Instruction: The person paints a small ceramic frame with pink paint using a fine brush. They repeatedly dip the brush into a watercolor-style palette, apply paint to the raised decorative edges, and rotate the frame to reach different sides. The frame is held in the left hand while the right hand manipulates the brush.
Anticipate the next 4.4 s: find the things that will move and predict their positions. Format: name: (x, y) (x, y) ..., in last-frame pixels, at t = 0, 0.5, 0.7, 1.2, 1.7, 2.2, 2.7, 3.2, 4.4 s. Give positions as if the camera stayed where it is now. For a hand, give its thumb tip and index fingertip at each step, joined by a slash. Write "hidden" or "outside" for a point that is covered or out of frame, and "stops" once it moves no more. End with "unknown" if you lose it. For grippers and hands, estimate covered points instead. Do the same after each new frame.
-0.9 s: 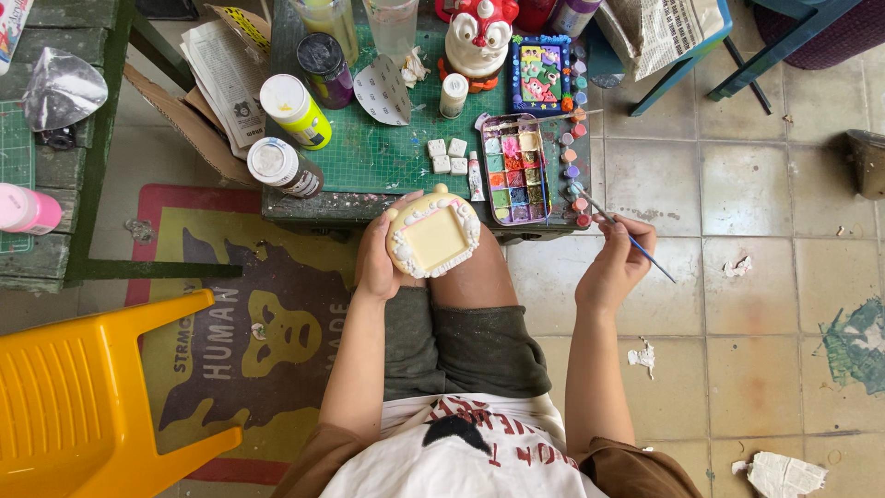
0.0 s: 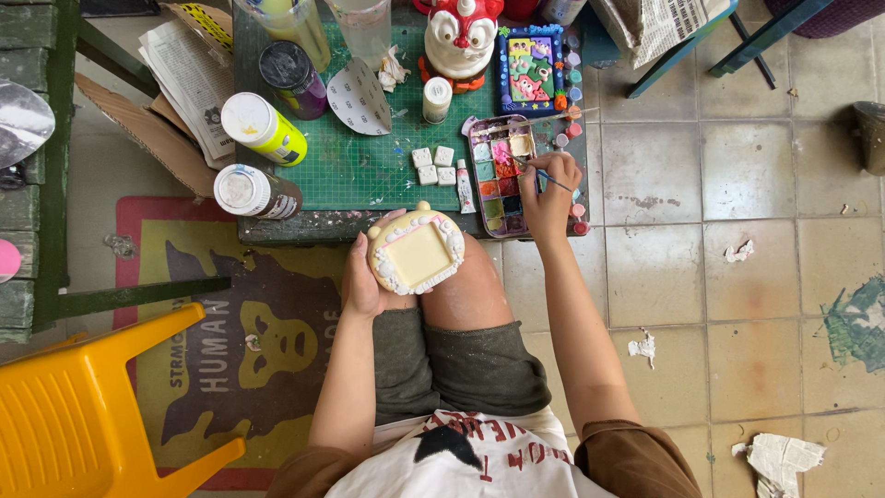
cream bear-shaped ceramic frame: (416, 252) (418, 252) (417, 251) (440, 254) (460, 272) (459, 277) stops
fine blue-handled paintbrush: (542, 174) (533, 172) (546, 172) (606, 252) (577, 324) (560, 327) (564, 329) stops
left hand: (359, 232)/(400, 213) (362, 232)/(402, 214) (361, 231)/(401, 213) (359, 241)/(412, 206) (370, 273)/(427, 221) (372, 283)/(427, 228) stops
right hand: (530, 171)/(533, 166) (522, 169)/(526, 165) (536, 169)/(538, 165) (611, 254)/(606, 249) (561, 310)/(581, 309) (537, 313)/(562, 313) (540, 313)/(564, 311) stops

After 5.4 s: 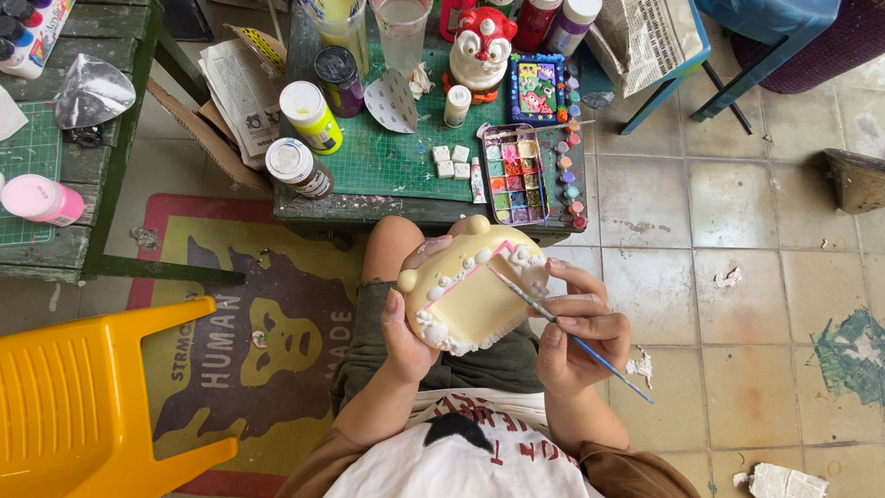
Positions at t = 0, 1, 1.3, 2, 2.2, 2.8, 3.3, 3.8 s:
cream bear-shaped ceramic frame: (472, 290) (472, 289) (472, 286) (472, 263) (465, 251) (437, 246) (419, 260) (413, 266)
fine blue-handled paintbrush: (570, 333) (560, 337) (597, 332) (619, 283) (625, 272) (626, 225) (574, 202) (547, 198)
left hand: (388, 290)/(443, 245) (388, 289)/(443, 243) (388, 284)/(444, 241) (396, 249)/(440, 213) (393, 237)/(435, 203) (374, 237)/(405, 222) (361, 249)/(396, 222) (354, 258)/(389, 230)
right hand: (551, 322)/(570, 319) (541, 326)/(559, 323) (583, 321)/(596, 318) (632, 284)/(609, 262) (632, 267)/(608, 245) (624, 221)/(617, 216) (563, 196)/(560, 198) (538, 194)/(539, 195)

